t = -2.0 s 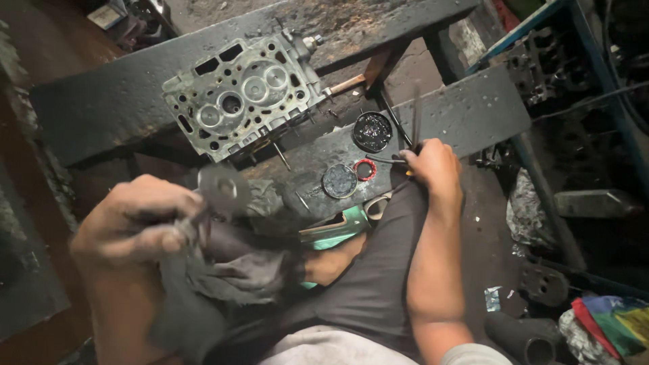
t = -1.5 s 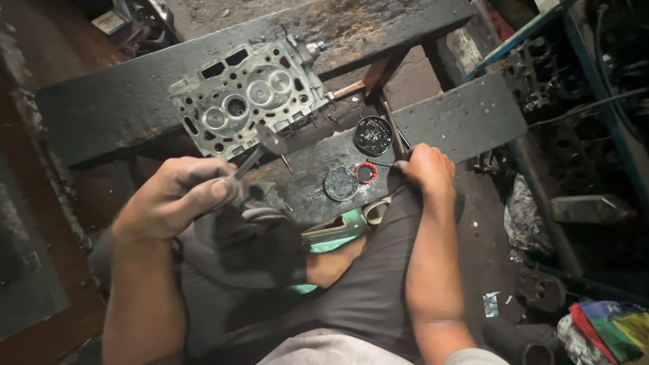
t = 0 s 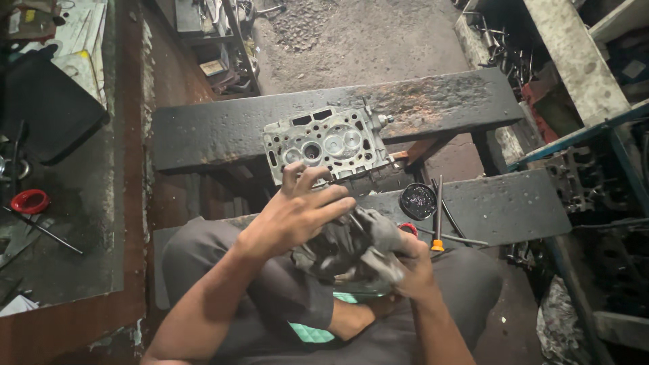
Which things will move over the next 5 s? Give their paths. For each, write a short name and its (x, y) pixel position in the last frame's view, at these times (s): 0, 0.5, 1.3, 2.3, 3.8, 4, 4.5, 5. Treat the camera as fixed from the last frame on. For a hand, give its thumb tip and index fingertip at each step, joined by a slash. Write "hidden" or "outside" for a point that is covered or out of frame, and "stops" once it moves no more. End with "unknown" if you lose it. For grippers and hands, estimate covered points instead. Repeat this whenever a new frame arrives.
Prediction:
metal engine valve: (286, 184) (343, 223) (366, 235) (348, 228) (345, 240) (347, 246) (340, 242) (364, 219)
dark grey rag: (350, 248) (360, 262) (376, 284) (359, 273) (343, 301) (347, 303) (343, 295) (309, 293)
left hand: (326, 223)/(353, 205) (331, 222)/(336, 216) (361, 236)/(376, 221) (345, 215)/(352, 207) (349, 234)/(333, 224) (344, 236)/(346, 225) (349, 238)/(335, 221) (364, 225)/(366, 214)
right hand: (368, 257)/(366, 236) (381, 251)/(378, 234) (384, 259)/(365, 242) (369, 262)/(357, 225) (357, 267)/(337, 261) (357, 266)/(342, 265) (351, 269)/(349, 248) (304, 292)/(298, 278)

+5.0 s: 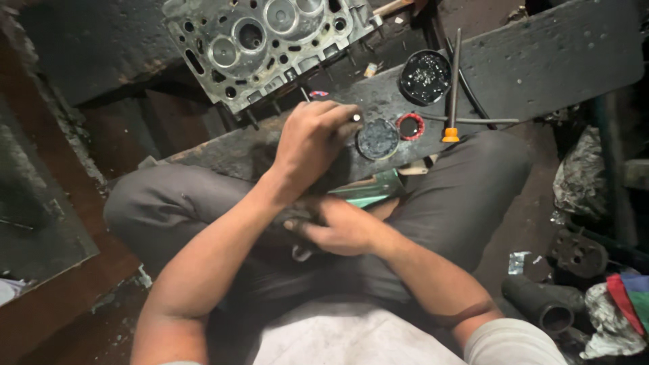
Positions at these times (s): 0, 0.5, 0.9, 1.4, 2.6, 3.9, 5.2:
metal engine valve: (354, 120) (352, 105) stops
dark grey rag: (296, 225) (300, 219) (303, 217) (306, 215) (297, 214) (367, 78) (241, 3)
left hand: (355, 128)/(356, 112) (352, 119)/(342, 82) (439, 325)/(466, 278) outside (268, 274)/(281, 209) (130, 41)/(115, 8) outside
right hand: (289, 226)/(280, 209) (297, 227)/(292, 219) (296, 222)/(290, 211) (296, 215)/(294, 206) (289, 210)/(287, 204) (439, 90)/(419, 61) (291, 37)/(296, 35)

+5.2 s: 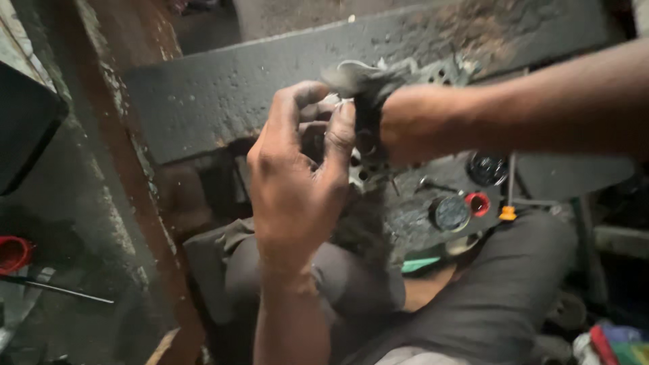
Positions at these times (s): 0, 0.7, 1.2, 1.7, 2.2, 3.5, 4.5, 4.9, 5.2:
dark grey rag: (367, 112) (410, 88) (487, 159) (553, 146) (394, 152) (377, 138) (363, 136) (398, 148) (367, 196)
left hand: (350, 103)/(325, 87) (367, 125)/(341, 105) (456, 161)/(447, 127) (423, 150)/(406, 121) (289, 99)/(285, 92) (532, 310)/(528, 283) (388, 235)/(397, 209) (380, 138)/(357, 106) (377, 163)/(367, 116)
right hand: (413, 145)/(412, 142) (390, 145)/(401, 143) (501, 232)/(471, 180) (513, 195)/(498, 167) (410, 146)/(406, 135) (377, 116)/(402, 125) (390, 141)/(394, 138) (392, 126)/(398, 136) (414, 199)/(411, 160)

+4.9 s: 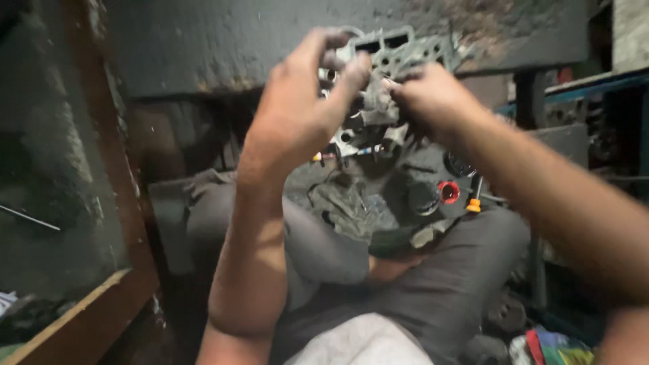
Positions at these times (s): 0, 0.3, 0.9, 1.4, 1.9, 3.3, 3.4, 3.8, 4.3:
dark grey rag: (383, 109) (348, 138) (243, 19) stops
light olive-grey rag: (350, 206) (350, 203) (351, 197) (384, 189) (439, 184) (391, 113) (388, 107) (488, 231) (507, 243)
left hand: (371, 68)/(353, 38) (364, 95)/(361, 49) (348, 53)/(318, 25) (395, 181)/(383, 171) (408, 155)/(375, 154) (435, 164)/(437, 166) (442, 160)/(441, 162) (493, 191)/(473, 164) (505, 151)/(492, 128)
right hand: (382, 82)/(386, 96) (393, 145)/(396, 106) (366, 222)/(367, 204) (417, 218)/(430, 171) (523, 184)/(486, 158) (393, 112)/(390, 109) (389, 102)/(391, 112) (477, 235)/(460, 202) (541, 241)/(514, 222)

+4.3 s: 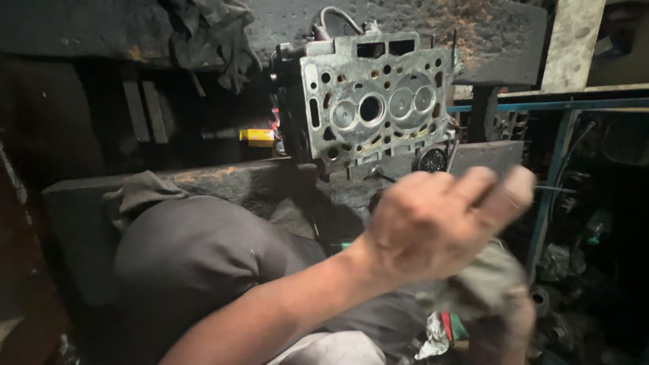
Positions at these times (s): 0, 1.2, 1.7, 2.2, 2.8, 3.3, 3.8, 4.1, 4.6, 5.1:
light olive-grey rag: (477, 282) (405, 135) (394, 124) (385, 137) (394, 139) (369, 110) (372, 152) (363, 150) (333, 262) (315, 245)
left hand: (513, 215)/(500, 184) (501, 254)/(485, 252) (480, 266)/(473, 264) (471, 268)/(474, 269) (449, 256)/(463, 258) (406, 220)/(436, 231) (311, 86)/(337, 74) (322, 100)/(344, 74) (338, 100)/(356, 89) (312, 84)/(322, 74)
right hand: (508, 283)/(480, 257) (390, 131)/(387, 129) (379, 126)/(386, 113) (361, 121)/(366, 112) (372, 118)/(375, 111) (391, 130)/(405, 120) (374, 148)/(381, 147) (371, 144)/(379, 137) (336, 262)/(329, 253) (312, 257)/(316, 246)

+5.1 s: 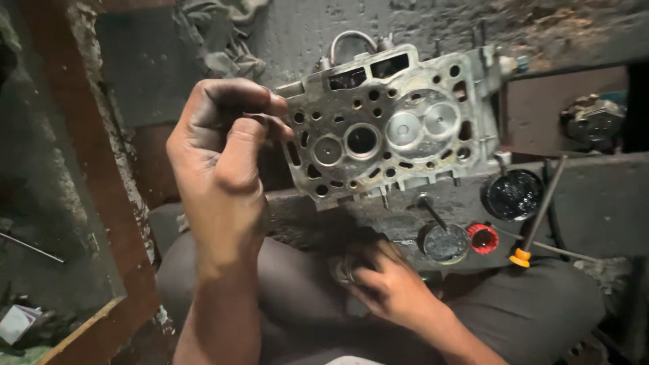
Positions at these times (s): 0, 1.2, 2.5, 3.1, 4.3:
light olive-grey rag: (355, 276) (373, 289) (356, 281) stops
left hand: (253, 116)/(262, 103) (374, 319)/(400, 253) outside outside outside
right hand: (351, 290)/(355, 278) (379, 318)/(392, 316) (374, 284)/(362, 277) (371, 283)/(362, 275) (371, 281)/(364, 271)

